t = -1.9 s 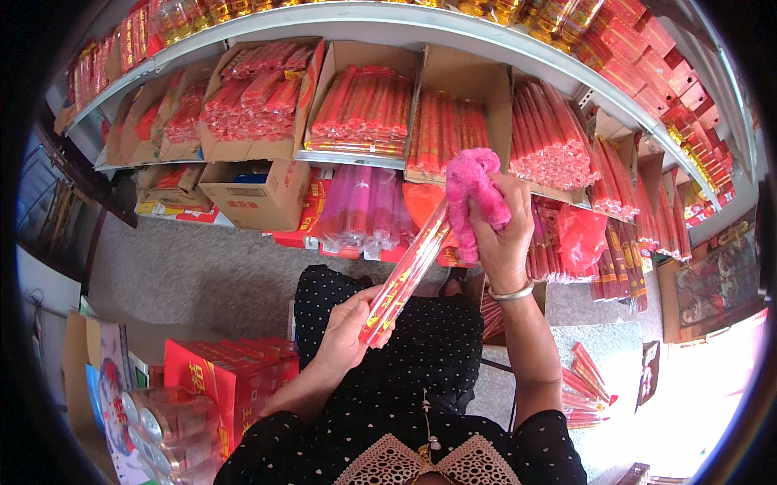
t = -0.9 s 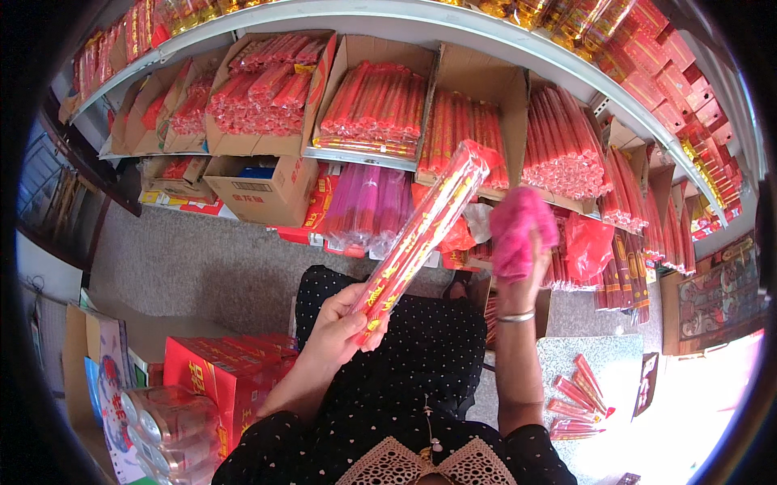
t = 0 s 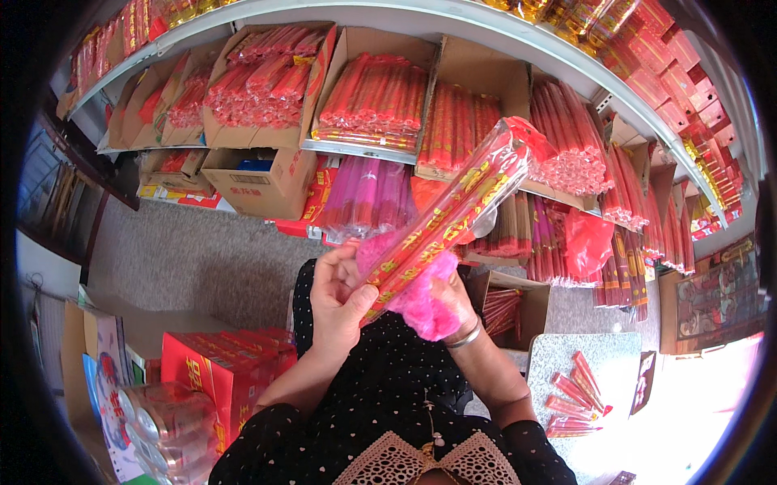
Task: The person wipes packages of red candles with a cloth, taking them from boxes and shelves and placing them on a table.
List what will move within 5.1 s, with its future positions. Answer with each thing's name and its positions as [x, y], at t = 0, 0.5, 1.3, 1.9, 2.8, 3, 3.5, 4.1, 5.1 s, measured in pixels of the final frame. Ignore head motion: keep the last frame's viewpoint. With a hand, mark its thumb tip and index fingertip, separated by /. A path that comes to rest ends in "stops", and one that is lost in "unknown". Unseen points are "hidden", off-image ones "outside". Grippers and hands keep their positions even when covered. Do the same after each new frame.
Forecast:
pink cloth: [419, 289] [403, 315] [403, 340] [388, 322] [392, 320] [411, 297] [537, 225] [390, 333] [487, 223]
red candle pack with red top: [444, 221] [434, 197] [381, 195] [399, 203] [410, 220] [425, 227] [435, 255] [391, 202] [430, 271]
left hand: [371, 285]/[353, 252] [377, 290]/[377, 255] [348, 258]/[362, 253] [359, 267]/[379, 264] [357, 281]/[383, 276] [365, 291]/[388, 282] [398, 315]/[401, 302] [357, 276]/[377, 265] [405, 341]/[415, 325]
right hand: [429, 279]/[406, 248] [391, 312]/[378, 288] [408, 351]/[389, 324] [392, 345]/[389, 313] [401, 348]/[389, 317] [416, 327]/[409, 294] [536, 223]/[546, 204] [394, 355]/[387, 320] [489, 237]/[500, 204]

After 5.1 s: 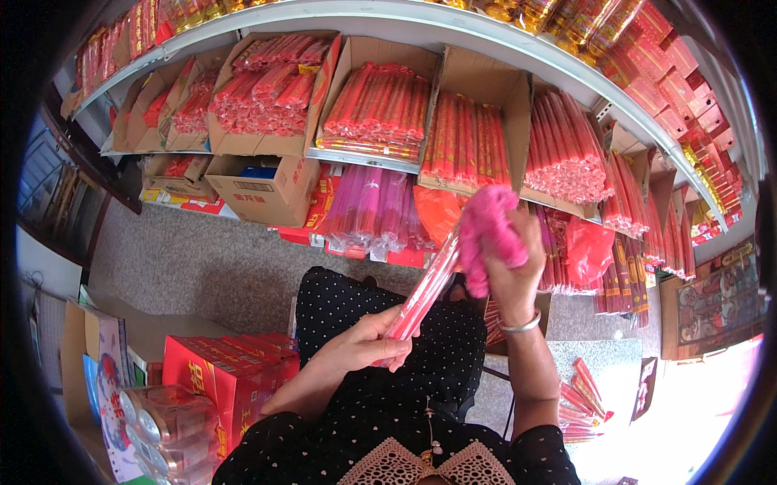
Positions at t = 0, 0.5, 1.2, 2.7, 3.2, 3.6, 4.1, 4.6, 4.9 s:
pink cloth: [489, 233] [474, 245] [385, 317] [413, 357] [413, 359] [418, 351] [426, 327] [421, 304] [515, 241]
red candle pack with red top: [433, 279] [425, 280] [392, 217] [408, 213] [399, 222] [393, 221] [402, 221] [430, 252] [434, 288]
left hand: [409, 347]/[419, 331] [399, 349]/[417, 324] [361, 274]/[389, 260] [368, 279]/[417, 257] [397, 289]/[404, 257] [396, 284]/[398, 254] [393, 281]/[400, 256] [398, 301]/[412, 277] [400, 328]/[413, 305]
right hand: [492, 246]/[502, 214] [478, 258]/[486, 225] [395, 337]/[388, 301] [407, 356]/[413, 328] [405, 355]/[412, 328] [412, 351]/[419, 326] [420, 345]/[435, 313] [420, 320]/[427, 288] [514, 238]/[529, 217]

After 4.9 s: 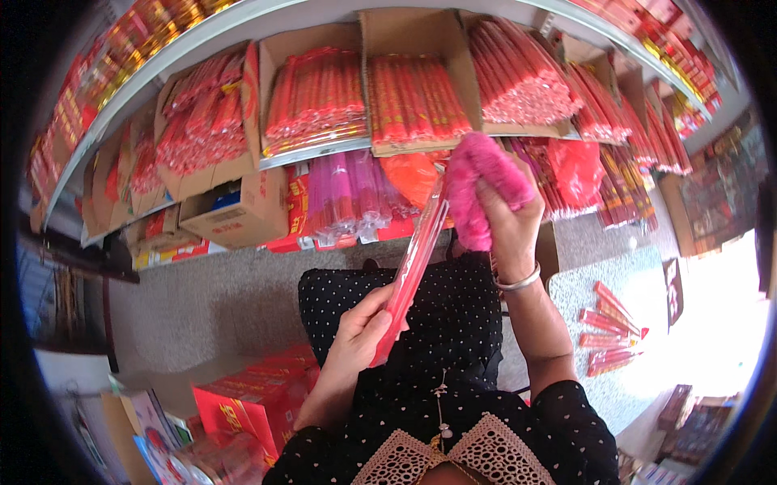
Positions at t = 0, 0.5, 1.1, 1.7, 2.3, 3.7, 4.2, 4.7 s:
pink cloth: [483, 186] [485, 282] [561, 295] [555, 346] [512, 315] [492, 323] [576, 305] [589, 401]
red candle pack with red top: [415, 261] [479, 247] [567, 278] [566, 316] [531, 308] [524, 305] [525, 303] [527, 299]
left hand: [391, 312]/[399, 284] [445, 303]/[452, 261] [521, 310]/[537, 274] [539, 312]/[536, 314] [498, 282]/[508, 302] [486, 287]/[494, 306] [496, 304]/[494, 312] [487, 312]/[489, 313]
right hand: [481, 182]/[491, 155] [501, 268]/[477, 253] [572, 287]/[562, 272] [564, 339]/[562, 330] [498, 331]/[516, 312] [487, 336]/[497, 319] [577, 311]/[588, 299] [595, 400]/[601, 398]

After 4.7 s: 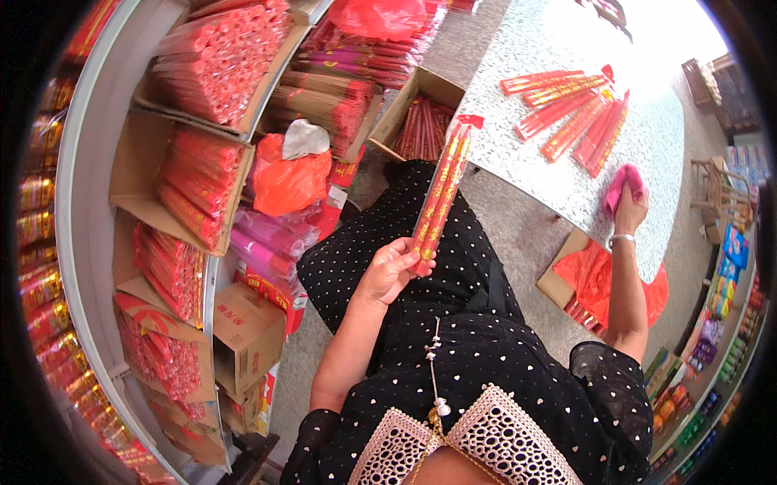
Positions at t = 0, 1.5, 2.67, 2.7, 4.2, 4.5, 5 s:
red candle pack with red top: [444, 192] [163, 253] [158, 241] [159, 241] hidden hidden hidden
red candle pack with yellow top: [541, 80] [541, 80] [541, 80] [541, 80] [556, 80] [537, 81] [468, 182]
left hand: [417, 252]/[425, 242] [179, 269]/[180, 268] [186, 243]/[189, 236] [188, 238]/[191, 231] [501, 101]/[495, 87] [488, 115]/[481, 119] [438, 240]/[436, 239]
right hand: [628, 183]/[632, 175] [623, 189]/[630, 176] [625, 191]/[629, 178] [627, 195]/[631, 182] [605, 199]/[620, 187] [606, 197]/[620, 184] [614, 197]/[625, 185]

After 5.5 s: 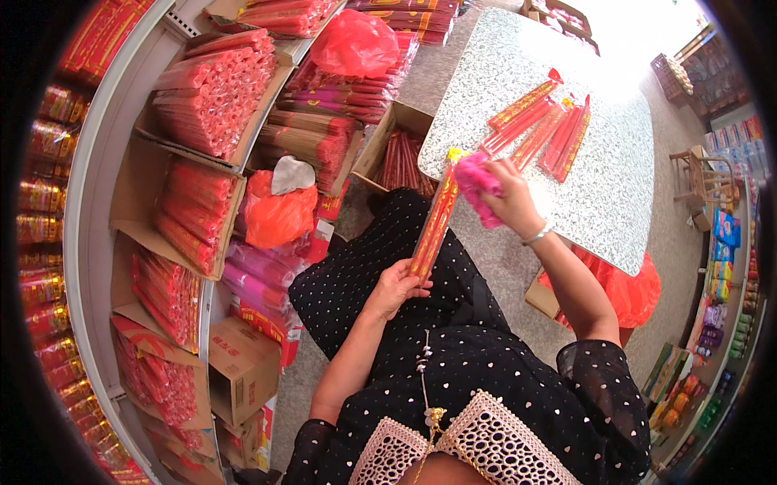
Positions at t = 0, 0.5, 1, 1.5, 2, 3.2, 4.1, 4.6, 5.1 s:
pink cloth: [478, 186] [416, 273] [445, 210] [439, 283] [478, 239] [435, 240] [471, 200] [388, 275] [361, 288]
red candle pack with yellow top: [436, 218] [440, 210] [431, 216] [431, 214] [435, 224] [433, 215] [401, 196] [353, 202] [341, 204]
left hand: [421, 273]/[424, 263] [424, 282]/[424, 255] [397, 262]/[417, 245] [406, 256]/[415, 246] [400, 258]/[423, 252] [397, 252]/[418, 256] [357, 256]/[385, 247] [302, 296]/[340, 260] [309, 311]/[320, 274]
right hand: [487, 190]/[484, 164] [424, 290]/[414, 272] [446, 214]/[443, 197] [448, 289]/[433, 271] [480, 243]/[478, 219] [438, 245]/[434, 229] [474, 200]/[468, 177] [411, 289]/[370, 220] [376, 293]/[331, 241]

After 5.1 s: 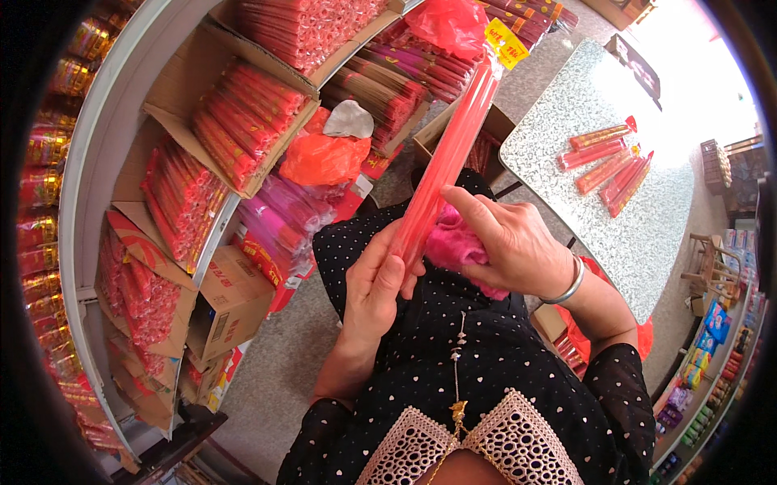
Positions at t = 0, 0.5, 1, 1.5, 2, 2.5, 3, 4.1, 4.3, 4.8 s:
pink cloth: [459, 245] [443, 259] [441, 259] [450, 255] [458, 248] [468, 256] [420, 267] [499, 196] [470, 242] [469, 235]
red candle pack with yellow top: [452, 155] [442, 158] [446, 169] [446, 166] [452, 166] [444, 167] [464, 152] [440, 168] [447, 170] [459, 181]
left hand: [395, 254]/[409, 219] [382, 262]/[399, 224] [386, 266]/[401, 230] [388, 263]/[403, 227] [391, 265]/[407, 229] [380, 259]/[406, 226] [389, 251]/[408, 218] [359, 265]/[409, 236] [367, 266]/[409, 231] [384, 269]/[414, 237]
right hand: [465, 257]/[452, 185] [456, 276]/[434, 212] [447, 280]/[442, 234] [462, 274]/[442, 210] [469, 267]/[446, 202] [483, 276]/[469, 233] [438, 297]/[415, 270] [496, 193]/[503, 138] [473, 256]/[471, 191] [473, 256]/[455, 209]

